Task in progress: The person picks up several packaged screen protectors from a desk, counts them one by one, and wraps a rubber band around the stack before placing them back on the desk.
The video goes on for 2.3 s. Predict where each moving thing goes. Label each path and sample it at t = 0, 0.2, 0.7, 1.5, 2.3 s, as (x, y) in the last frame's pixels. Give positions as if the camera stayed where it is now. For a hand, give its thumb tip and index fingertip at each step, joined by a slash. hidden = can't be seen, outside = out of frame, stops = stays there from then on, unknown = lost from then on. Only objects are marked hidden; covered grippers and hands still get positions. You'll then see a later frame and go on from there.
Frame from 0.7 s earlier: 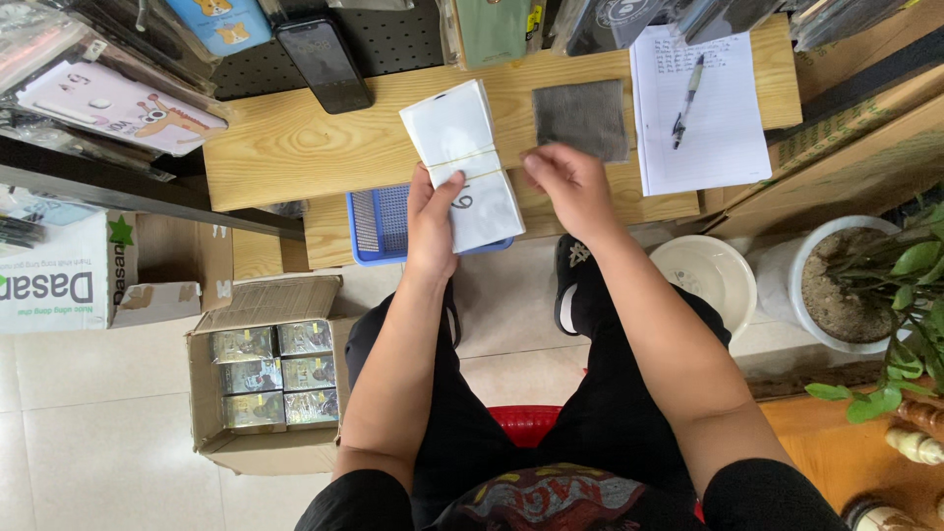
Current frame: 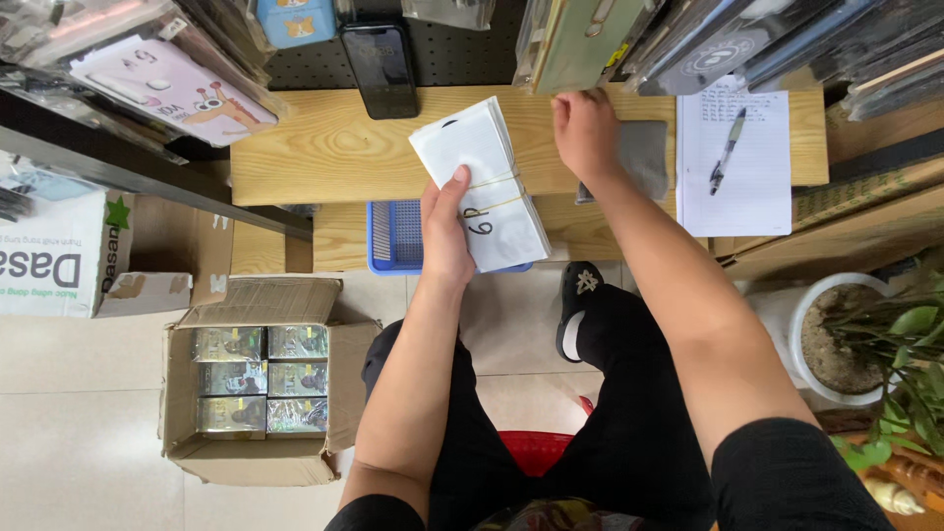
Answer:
stack of white packaged screen protectors: (481, 184) (487, 193) (504, 231) (515, 242) (520, 248)
thin yellow rubber band: hidden (556, 157) (565, 202) (549, 196) hidden
left hand: (462, 177)/(477, 162) (479, 161)/(500, 161) (491, 202)/(510, 209) (506, 212)/(519, 219) (515, 224)/(524, 228)
right hand: (558, 105)/(559, 110) (565, 158)/(561, 161) (566, 205)/(566, 202) (550, 206)/(549, 203) (554, 203)/(549, 207)

